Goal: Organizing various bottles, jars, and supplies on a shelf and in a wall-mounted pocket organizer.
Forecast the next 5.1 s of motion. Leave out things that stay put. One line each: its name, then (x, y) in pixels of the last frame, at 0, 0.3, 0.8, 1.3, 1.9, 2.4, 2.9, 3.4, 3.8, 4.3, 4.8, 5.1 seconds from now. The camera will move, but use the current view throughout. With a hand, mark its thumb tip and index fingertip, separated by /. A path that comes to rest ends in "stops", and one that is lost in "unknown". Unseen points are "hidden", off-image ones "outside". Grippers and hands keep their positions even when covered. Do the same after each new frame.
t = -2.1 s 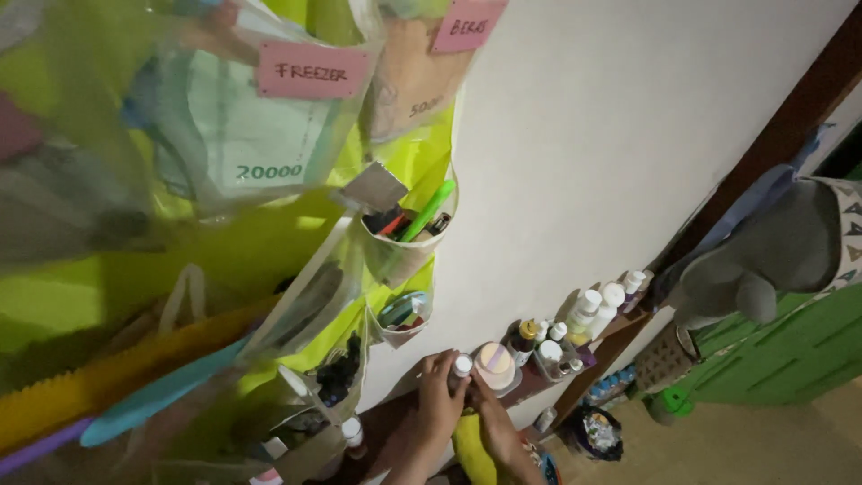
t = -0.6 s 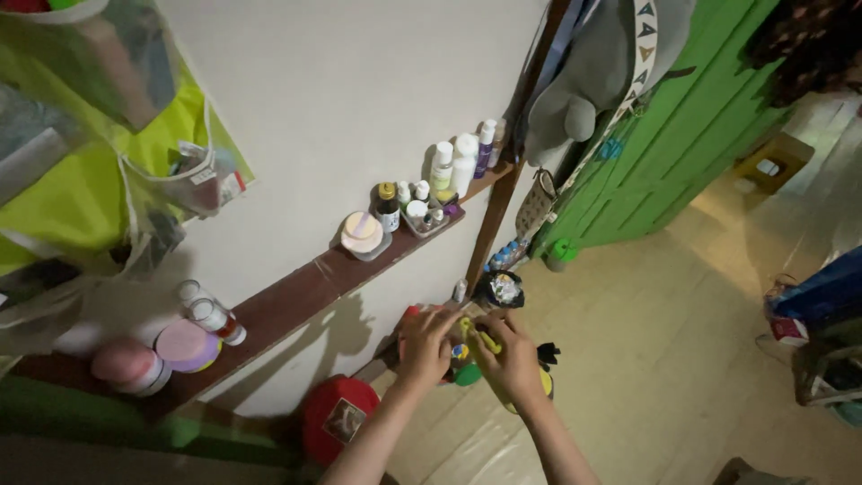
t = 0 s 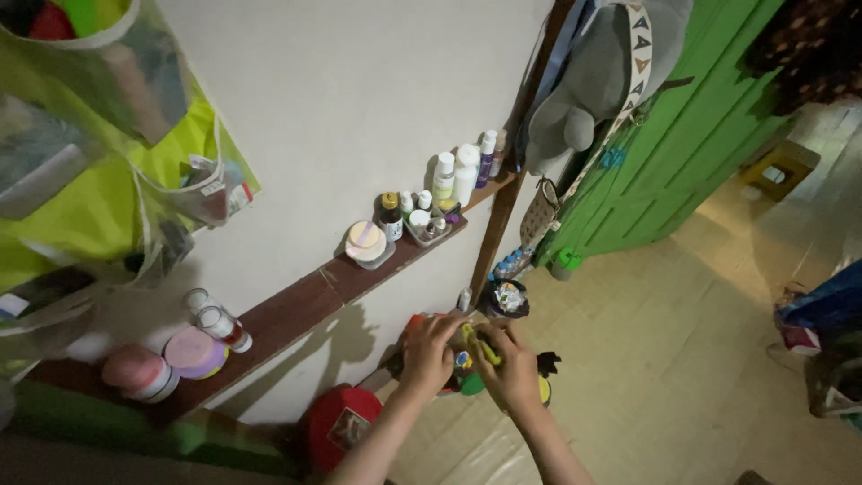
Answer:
yellow and black cloth: (488, 352) (501, 349) (511, 366) (456, 356) (463, 350) (451, 381) (440, 384) (360, 362) (303, 351) (224, 318) (293, 271) (247, 291)
clear bottle with white pump top: hidden (461, 342) (458, 345) (440, 342) (450, 353) (436, 337) (421, 347) (322, 346) (206, 367) (201, 362) (240, 344) (234, 348)
left hand: (441, 350)/(465, 319) (451, 354)/(464, 328) (458, 359)/(458, 322) (433, 323)/(438, 319) (452, 330)/(453, 329) (428, 311)/(440, 320) (421, 329)/(428, 334) (327, 334)/(337, 327) (226, 358)/(204, 348) (222, 359)/(203, 352) (257, 344)/(239, 334) (253, 347)/(230, 331)
right hand: (473, 346)/(478, 328) (488, 330)/(494, 320) (493, 334)/(497, 320) (451, 350)/(449, 332) (463, 334)/(463, 308) (446, 339)/(449, 323) (438, 331)/(452, 304) (358, 368)/(370, 333) (299, 340)/(296, 304) (226, 331)/(215, 310) (293, 282)/(298, 273) (252, 306)/(234, 281)

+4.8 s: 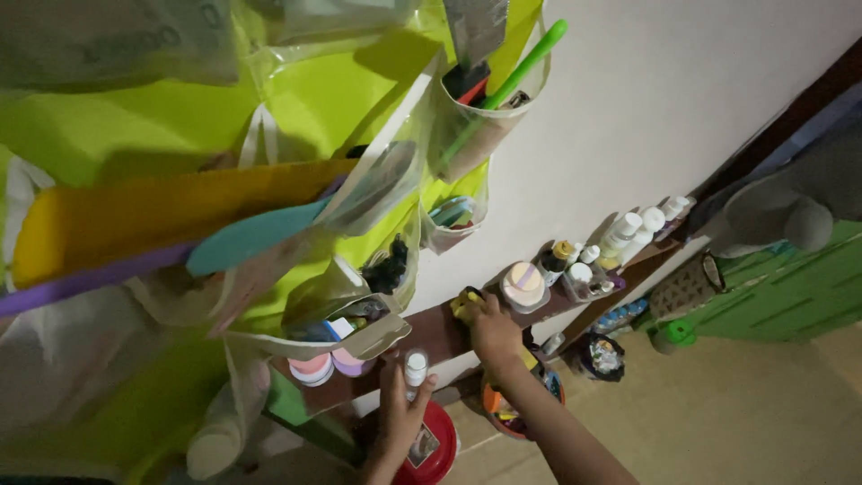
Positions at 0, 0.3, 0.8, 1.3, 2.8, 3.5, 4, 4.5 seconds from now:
yellow and black cloth: (470, 309) (438, 323) (484, 312) (484, 300) (483, 376) (438, 371) (429, 372) (444, 376)
clear bottle with white pump top: (415, 370) (410, 374) (426, 364) (444, 350) (435, 322) (411, 323) hidden hidden
left hand: (433, 379)/(413, 358) (429, 380)/(407, 354) (444, 372)/(430, 358) (462, 357)/(447, 345) (449, 331)/(424, 310) (407, 374)/(402, 352) (408, 381)/(401, 357) (409, 381)/(409, 371)
right hand: (470, 321)/(472, 311) (440, 341)/(426, 309) (494, 324)/(491, 314) (490, 317)/(489, 300) (480, 349)/(487, 360) (419, 350)/(420, 332) (410, 347)/(412, 331) (428, 340)/(428, 318)

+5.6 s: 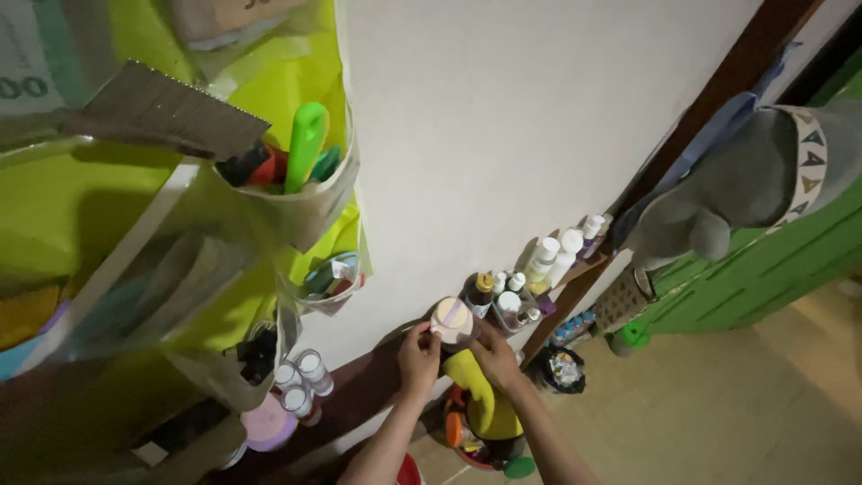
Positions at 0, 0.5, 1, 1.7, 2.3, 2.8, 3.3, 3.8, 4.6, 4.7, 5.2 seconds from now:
yellow and black cloth: (482, 395) (478, 387) (478, 390) (476, 394) (472, 416) (436, 454) (409, 478) (398, 476) (446, 449) (444, 437) (406, 355)
round cream-lidded jar in a clear tray: (451, 321) (447, 316) (446, 316) (445, 319) (434, 342) (384, 375) (351, 401) (348, 402) (352, 396) stops
left hand: (439, 336)/(431, 326) (444, 328)/(430, 321) (441, 331)/(430, 320) (428, 322)/(435, 328) (417, 343)/(413, 346) (379, 384)/(364, 380) (347, 411)/(325, 398) (337, 421)/(336, 424) (439, 450)/(433, 434) (430, 428)/(427, 420) (426, 419)/(406, 389)
right hand: (461, 340)/(466, 319) (462, 331)/(470, 310) (462, 338)/(465, 319) (462, 337)/(473, 316) (459, 356)/(455, 346) (408, 392)/(405, 381) (371, 420)/(371, 403) (362, 422)/(362, 400) (452, 377)/(454, 385) (442, 399)/(451, 372) (421, 378)/(405, 353)

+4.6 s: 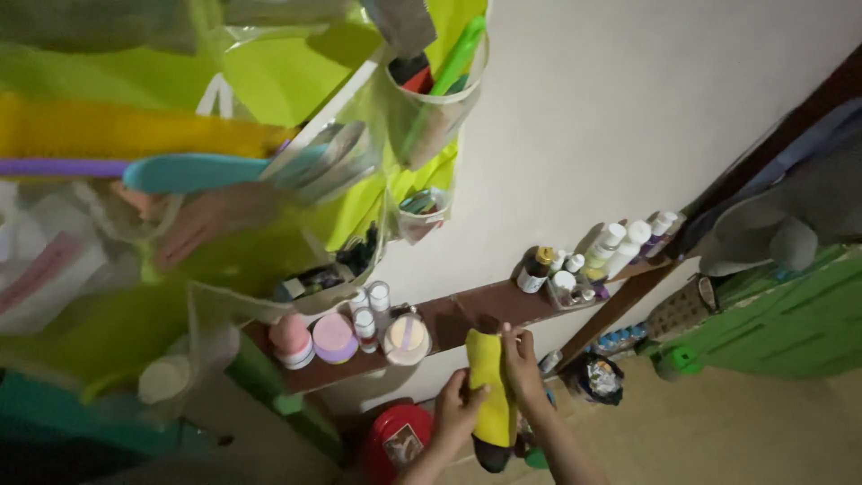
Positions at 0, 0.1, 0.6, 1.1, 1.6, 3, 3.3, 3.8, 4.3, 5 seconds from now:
yellow and black cloth: (490, 393) (490, 383) (467, 304) (486, 287) (544, 328) (503, 308) (526, 306) (537, 315) (538, 322) (520, 388)
left hand: (484, 392)/(480, 379) (478, 373)/(474, 367) (473, 368)/(458, 338) (455, 359)/(455, 328) (459, 367)/(461, 331) (470, 362)/(463, 341) (464, 360)/(458, 351) (462, 359)/(457, 348) (459, 358)/(457, 347) (465, 376)/(470, 350)
right hand: (508, 331)/(506, 340) (496, 347)/(507, 327) (478, 327)/(466, 303) (495, 305)/(491, 284) (538, 358)/(546, 318) (506, 326)/(505, 305) (526, 317)/(529, 293) (536, 311)/(542, 300) (531, 307)/(542, 297) (515, 369)/(517, 367)

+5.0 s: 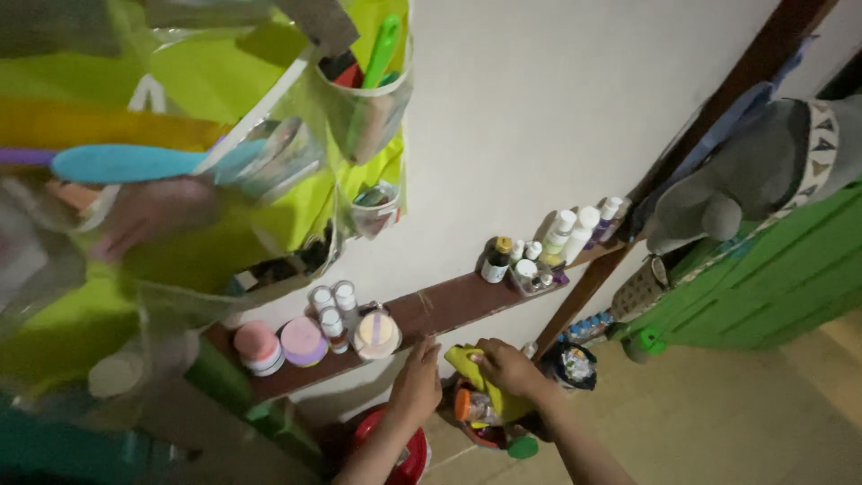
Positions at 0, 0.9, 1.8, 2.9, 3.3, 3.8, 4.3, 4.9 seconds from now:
yellow and black cloth: (485, 377) (420, 391) (484, 358) (500, 345) (468, 360) (410, 402) (397, 427) (345, 396)
round cream-lidded jar in a clear tray: (377, 334) (366, 336) (446, 295) (467, 284) stops
left hand: (432, 373)/(434, 347) (367, 363)/(343, 347) (443, 311)/(432, 301) (457, 308)/(441, 286) (454, 345)/(446, 329) (404, 385)/(398, 365) (319, 361)/(316, 349) (316, 340)/(296, 316)
right hand: (478, 359)/(481, 357) (396, 357)/(391, 329) (469, 319)/(469, 291) (492, 307)/(494, 299) (460, 326)/(462, 308) (407, 369)/(398, 365) (361, 373)/(353, 357) (323, 358)/(328, 338)

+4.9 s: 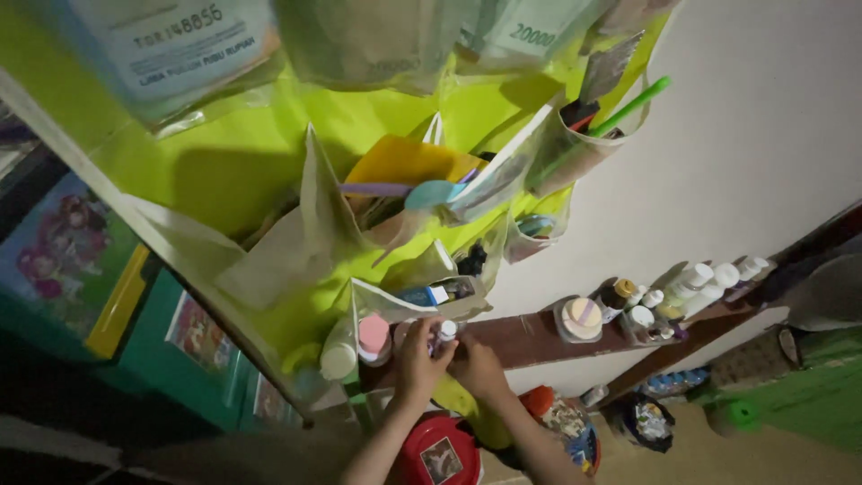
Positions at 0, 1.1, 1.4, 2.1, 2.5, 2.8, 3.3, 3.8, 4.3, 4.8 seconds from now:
yellow and black cloth: (466, 407) (561, 404) (564, 401) (579, 412) (574, 416) (553, 415) (496, 413) (487, 414) (498, 426) (543, 419)
clear bottle with white pump top: (462, 316) (462, 316) (462, 316) (462, 316) (462, 316) (462, 316) (462, 316) (461, 333) (478, 329) (524, 311)
red bottle with white cap: (442, 338) (557, 309) (561, 302) (554, 304) stops
left hand: (452, 347)/(440, 320) (577, 310)/(571, 285) (574, 310)/(568, 286) (550, 324)/(549, 312) (548, 327)/(549, 310) (542, 312)/(537, 313) (448, 332)/(439, 339) (453, 327)/(443, 339) (492, 337)/(483, 319) (540, 317)/(536, 293)
right hand: (451, 364)/(456, 345) (555, 348)/(561, 324) (556, 348)/(569, 314) (582, 352)/(594, 347) (574, 357)/(577, 361) (540, 350)/(540, 350) (470, 351)/(477, 337) (463, 356)/(470, 333) (479, 373)/(483, 345) (534, 364)/(540, 324)

